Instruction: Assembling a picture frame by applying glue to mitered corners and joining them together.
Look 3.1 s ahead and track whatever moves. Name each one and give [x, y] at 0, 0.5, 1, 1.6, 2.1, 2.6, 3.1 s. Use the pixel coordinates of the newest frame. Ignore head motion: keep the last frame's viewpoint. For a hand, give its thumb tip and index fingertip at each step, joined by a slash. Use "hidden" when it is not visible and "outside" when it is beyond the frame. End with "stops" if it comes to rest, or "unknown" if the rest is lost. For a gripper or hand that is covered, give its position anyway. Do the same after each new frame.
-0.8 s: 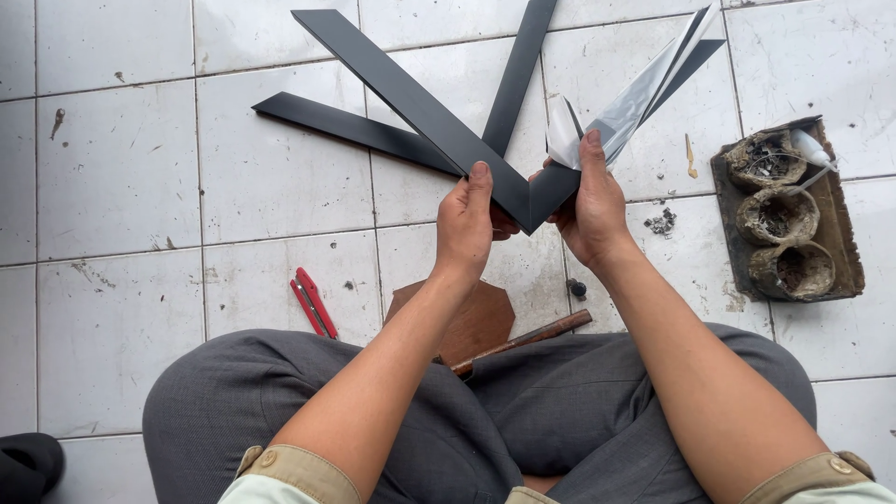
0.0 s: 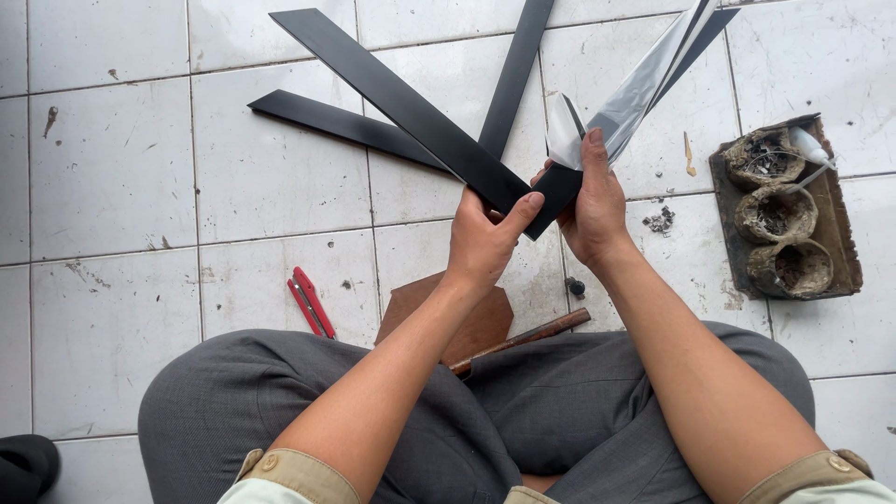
black L-shaped frame half with peeling white film: [504, 189] [505, 199] [508, 207] [508, 198] [506, 193] [544, 149] [562, 146]
left hand: [544, 197]/[508, 196] [472, 161]/[490, 193] [486, 160]/[486, 193] [494, 153]/[493, 186] [489, 153]/[485, 181] [465, 138]/[461, 144] [470, 217]/[468, 166]
right hand: [601, 125]/[553, 160] [592, 126]/[553, 157] [592, 127]/[549, 164] [540, 156]/[531, 171] [583, 133]/[542, 158] [514, 201]/[506, 155] [574, 141]/[567, 151]

